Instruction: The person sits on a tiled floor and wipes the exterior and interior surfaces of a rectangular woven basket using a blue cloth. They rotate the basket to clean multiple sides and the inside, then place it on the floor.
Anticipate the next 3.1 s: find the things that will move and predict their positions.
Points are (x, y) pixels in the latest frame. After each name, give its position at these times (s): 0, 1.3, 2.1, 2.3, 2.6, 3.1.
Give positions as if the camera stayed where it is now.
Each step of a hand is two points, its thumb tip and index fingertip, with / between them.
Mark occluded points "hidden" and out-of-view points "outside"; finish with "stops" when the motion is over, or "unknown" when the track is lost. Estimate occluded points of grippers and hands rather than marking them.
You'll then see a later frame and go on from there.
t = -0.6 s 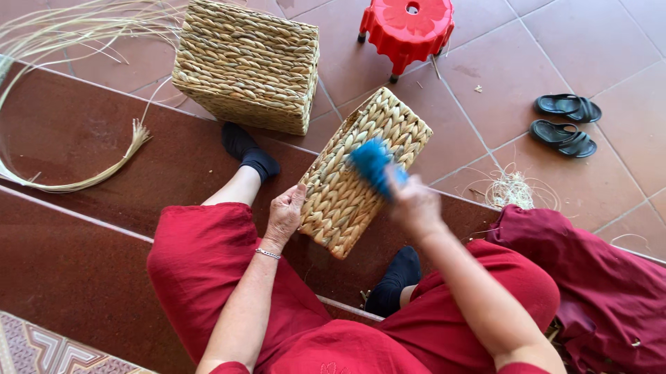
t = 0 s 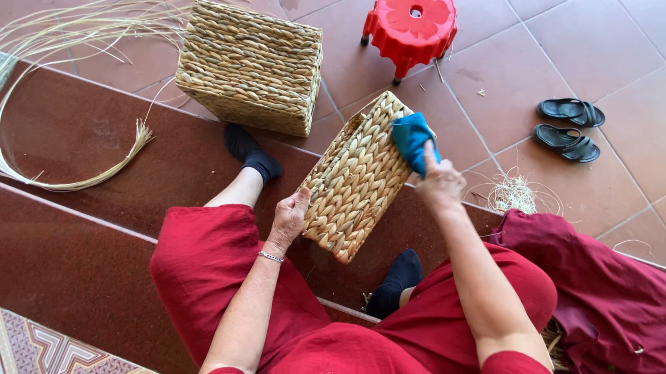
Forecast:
rectangular woven basket: (356, 177) (364, 199) (373, 185) (376, 190) (378, 172) (376, 156)
blue cloth: (414, 141) (449, 174) (450, 153) (412, 152) (351, 191) (335, 215)
left hand: (309, 183)/(315, 196) (347, 143)/(351, 163) (322, 183)/(328, 191) (330, 172)/(331, 184) (324, 155)/(326, 170) (317, 148)/(315, 170)
right hand: (415, 176)/(427, 133) (438, 200)/(451, 164) (439, 170)/(468, 140) (402, 186)/(431, 150) (373, 218)/(368, 190) (350, 243)/(355, 208)

